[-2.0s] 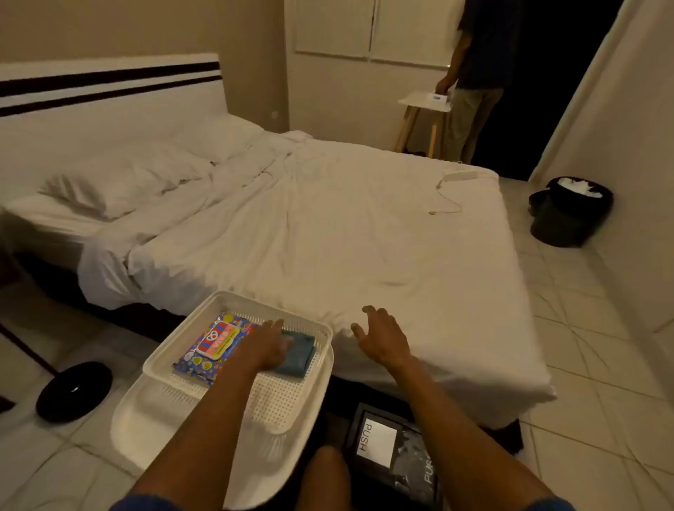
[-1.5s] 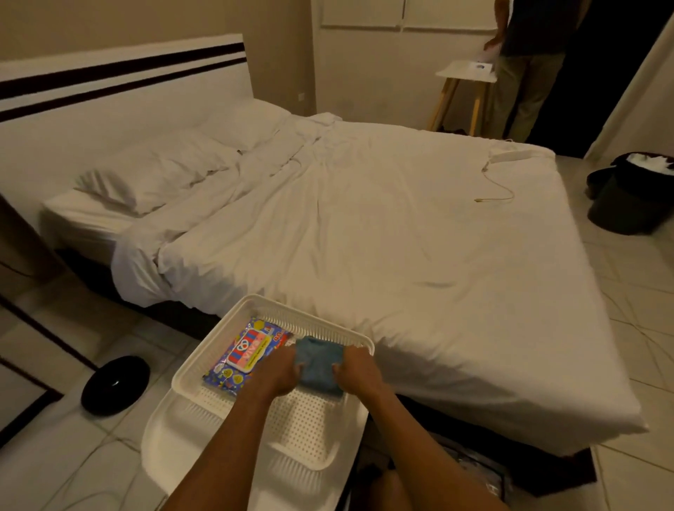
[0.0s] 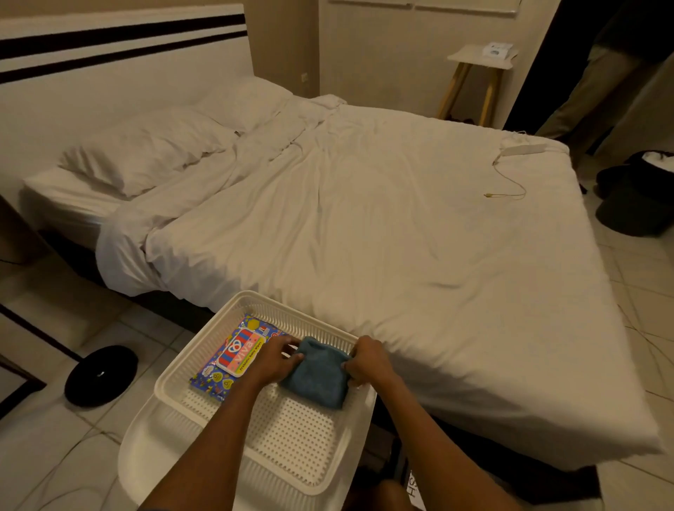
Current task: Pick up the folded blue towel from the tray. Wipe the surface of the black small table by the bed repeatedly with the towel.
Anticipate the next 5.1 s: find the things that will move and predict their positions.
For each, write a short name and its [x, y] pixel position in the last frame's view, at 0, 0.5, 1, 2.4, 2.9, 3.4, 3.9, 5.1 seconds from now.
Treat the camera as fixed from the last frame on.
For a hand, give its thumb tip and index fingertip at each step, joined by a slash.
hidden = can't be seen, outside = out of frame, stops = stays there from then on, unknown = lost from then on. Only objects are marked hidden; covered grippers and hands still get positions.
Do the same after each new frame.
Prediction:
folded blue towel: [318, 372] [319, 376] [318, 356] [482, 486] [480, 488] [480, 490] [482, 488] [490, 508]
left hand: [300, 358]/[299, 349] [309, 361]/[295, 354] [302, 347]/[296, 346] [467, 468]/[457, 451] [463, 474]/[454, 455] [437, 469]/[435, 434] [433, 467]/[427, 432] [433, 466]/[428, 432]
right hand: [346, 370]/[354, 356] [344, 365]/[344, 359] [340, 351]/[352, 341] [501, 484]/[507, 478] [498, 483]/[508, 475] [464, 480]/[471, 444] [455, 471]/[472, 440] [466, 505]/[488, 473]

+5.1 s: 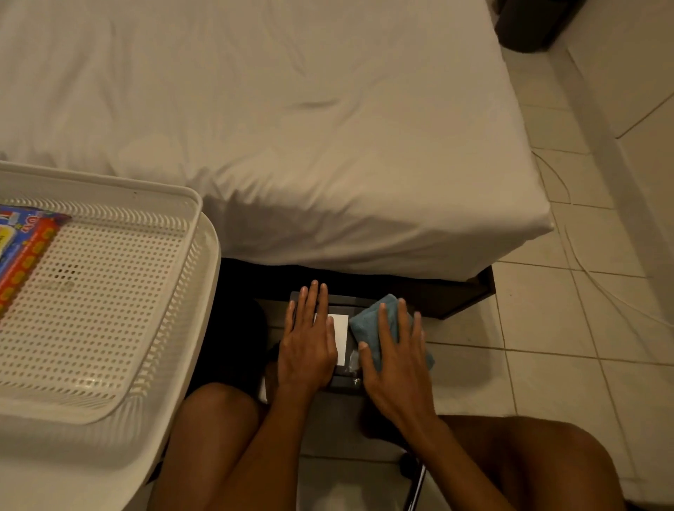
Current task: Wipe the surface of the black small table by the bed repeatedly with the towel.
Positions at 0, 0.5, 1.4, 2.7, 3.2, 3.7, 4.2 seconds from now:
folded blue towel: [389, 337] [388, 329] [395, 335] [401, 325] [393, 361] [392, 326] [386, 339]
right hand: [363, 344]/[385, 304] [359, 329]/[367, 293] [371, 328]/[391, 297] [378, 315]/[398, 286] [363, 354]/[383, 323] [371, 314]/[390, 287] [363, 328]/[382, 300]

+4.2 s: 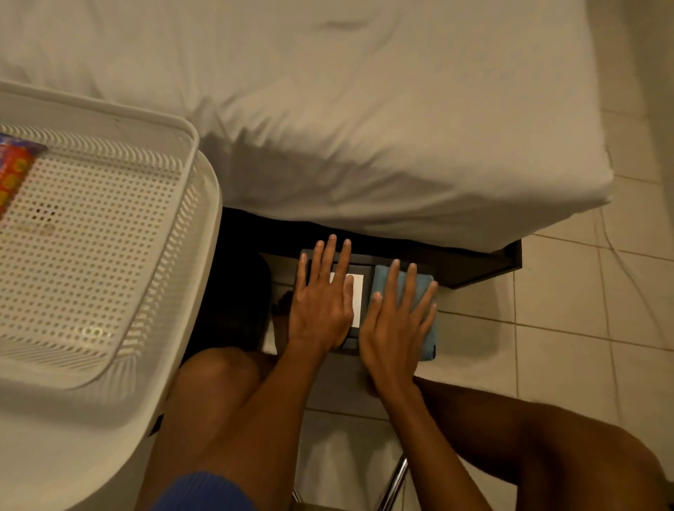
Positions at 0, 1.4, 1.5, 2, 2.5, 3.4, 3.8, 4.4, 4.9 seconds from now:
folded blue towel: [402, 310] [395, 288] [392, 309] [392, 294] [393, 315] [392, 293] [410, 288] [415, 324] [425, 297]
left hand: [347, 278]/[339, 242] [330, 280]/[319, 245] [329, 282]/[319, 246] [330, 278]/[319, 243] [331, 280]/[319, 244] [334, 281]/[323, 244] [343, 282]/[334, 244] stops
right hand: [378, 297]/[402, 268] [369, 277]/[391, 247] [362, 302]/[387, 270] [364, 284]/[386, 251] [364, 310]/[387, 276] [366, 286]/[380, 250] [389, 274]/[406, 243] [392, 314]/[416, 282] [404, 283]/[423, 254]

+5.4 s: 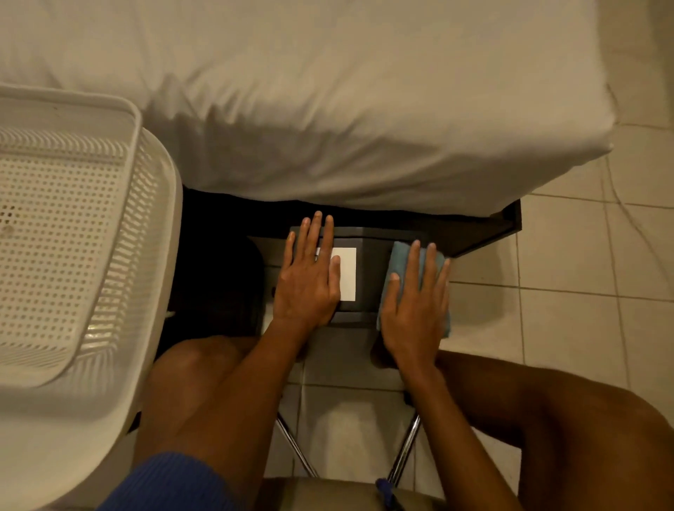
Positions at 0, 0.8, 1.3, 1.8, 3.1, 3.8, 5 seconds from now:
folded blue towel: [415, 289] [402, 302] [412, 271] [399, 290] [399, 289] [407, 300] [414, 265]
right hand: [395, 278]/[421, 249] [375, 292]/[395, 261] [390, 259]/[408, 227] [367, 283]/[387, 248] [369, 284]/[389, 248] [380, 299]/[393, 262] [393, 248]/[416, 217]

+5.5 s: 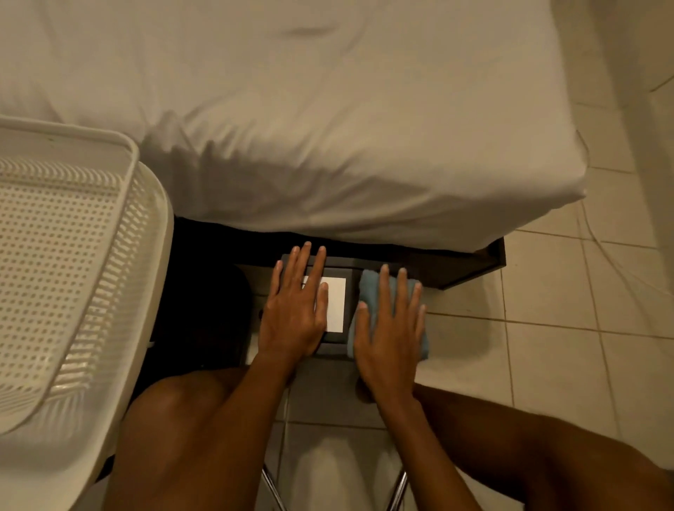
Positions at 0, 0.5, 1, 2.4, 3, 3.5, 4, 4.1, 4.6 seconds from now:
folded blue towel: [389, 314] [399, 309] [380, 304] [386, 322] [387, 291] [373, 324] [367, 311] [372, 296] [375, 323]
right hand: [363, 305]/[389, 270] [381, 295]/[402, 264] [355, 294]/[372, 259] [361, 309]/[373, 273] [365, 276]/[378, 247] [346, 317]/[356, 280] [340, 303]/[352, 264] [348, 287]/[366, 253] [351, 311]/[365, 274]

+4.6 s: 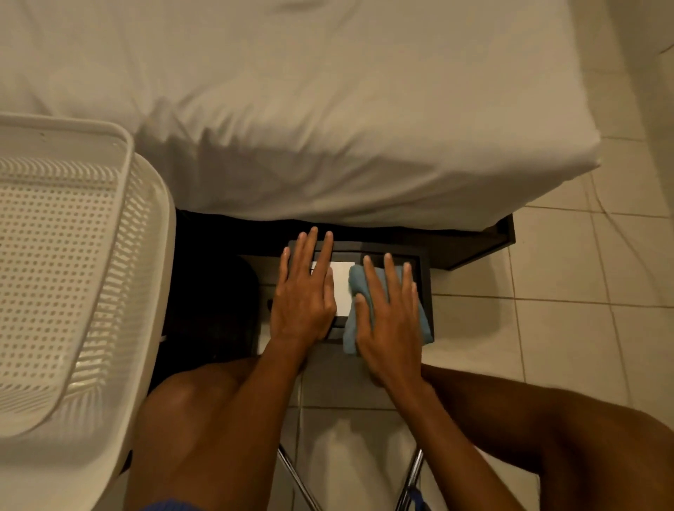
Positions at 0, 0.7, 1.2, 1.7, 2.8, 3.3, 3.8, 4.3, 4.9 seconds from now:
folded blue towel: [386, 307] [395, 295] [404, 295] [406, 307] [405, 302] [401, 282] [391, 290] [387, 302] [389, 314]
right hand: [361, 296]/[373, 259] [369, 282]/[382, 248] [380, 286]/[394, 249] [379, 299]/[393, 261] [381, 292]/[395, 254] [388, 262]/[409, 233] [369, 279]/[384, 245] [362, 294]/[375, 256] [365, 303]/[377, 265]

